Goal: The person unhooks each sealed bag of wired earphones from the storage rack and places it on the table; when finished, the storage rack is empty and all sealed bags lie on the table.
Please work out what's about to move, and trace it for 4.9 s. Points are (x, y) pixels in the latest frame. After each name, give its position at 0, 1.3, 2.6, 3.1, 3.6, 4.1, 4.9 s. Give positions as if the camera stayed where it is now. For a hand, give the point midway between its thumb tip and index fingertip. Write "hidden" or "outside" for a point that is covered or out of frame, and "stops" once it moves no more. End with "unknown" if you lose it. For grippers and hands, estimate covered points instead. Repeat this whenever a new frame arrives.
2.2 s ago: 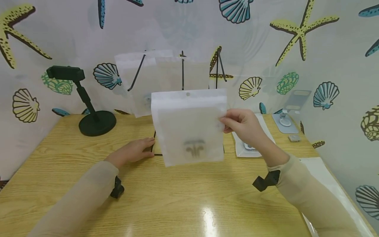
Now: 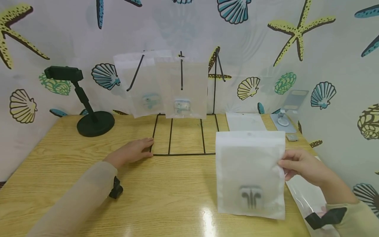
frosted bag of black earphones: (250, 174) (262, 196) stops
right hand: (260, 160) (262, 176) (262, 173) (256, 161) (249, 141) (235, 122) (209, 103)

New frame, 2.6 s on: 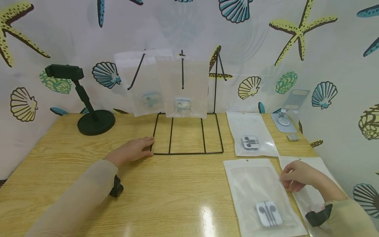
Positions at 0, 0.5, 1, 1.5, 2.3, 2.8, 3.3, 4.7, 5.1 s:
right hand: (262, 173) (257, 161) (249, 141) (236, 121) (210, 103) (199, 94) (192, 86) (192, 87) (193, 89)

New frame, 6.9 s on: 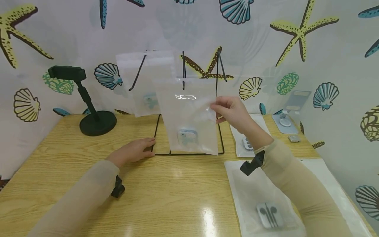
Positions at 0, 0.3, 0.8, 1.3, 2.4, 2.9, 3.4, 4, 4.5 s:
glossy bag of blue earphones: (188, 116) (188, 119) (188, 124) (190, 135) (196, 174) (194, 188) (197, 194) (199, 197) (199, 197)
right hand: (198, 109) (199, 111) (200, 116) (203, 124) (206, 157) (205, 165) (206, 169) (207, 173) (208, 172)

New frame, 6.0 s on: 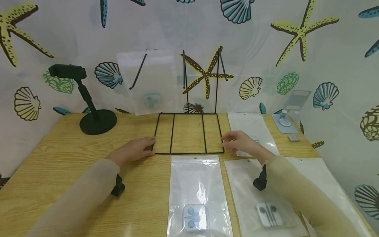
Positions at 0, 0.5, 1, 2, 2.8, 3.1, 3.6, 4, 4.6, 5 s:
frosted bag of teal earphones: (149, 82) (149, 82) (149, 82) (149, 82) (149, 82) (149, 83) (150, 84) (149, 85) (148, 91) (147, 97)
right hand: (209, 140) (204, 148) stops

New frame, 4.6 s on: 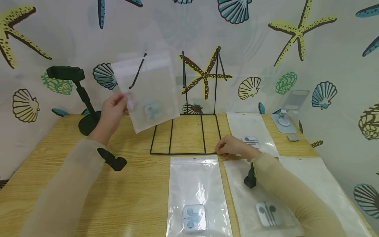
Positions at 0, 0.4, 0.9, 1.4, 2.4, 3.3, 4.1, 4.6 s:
frosted bag of teal earphones: (147, 92) (145, 98) (142, 106) (139, 115) (136, 125) (134, 156) (130, 190) (129, 195)
left hand: (125, 97) (123, 101) (118, 108) (114, 116) (110, 125) (107, 148) (107, 171) (107, 175)

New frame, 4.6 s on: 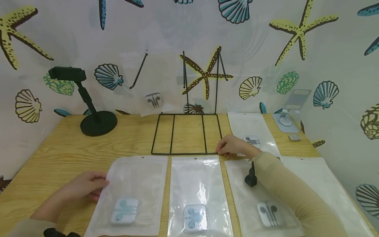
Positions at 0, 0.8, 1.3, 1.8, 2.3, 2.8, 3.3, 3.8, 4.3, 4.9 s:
left hand: (109, 175) (102, 162) (106, 141) (117, 117) (123, 94) (125, 87) (127, 87) (129, 89) stops

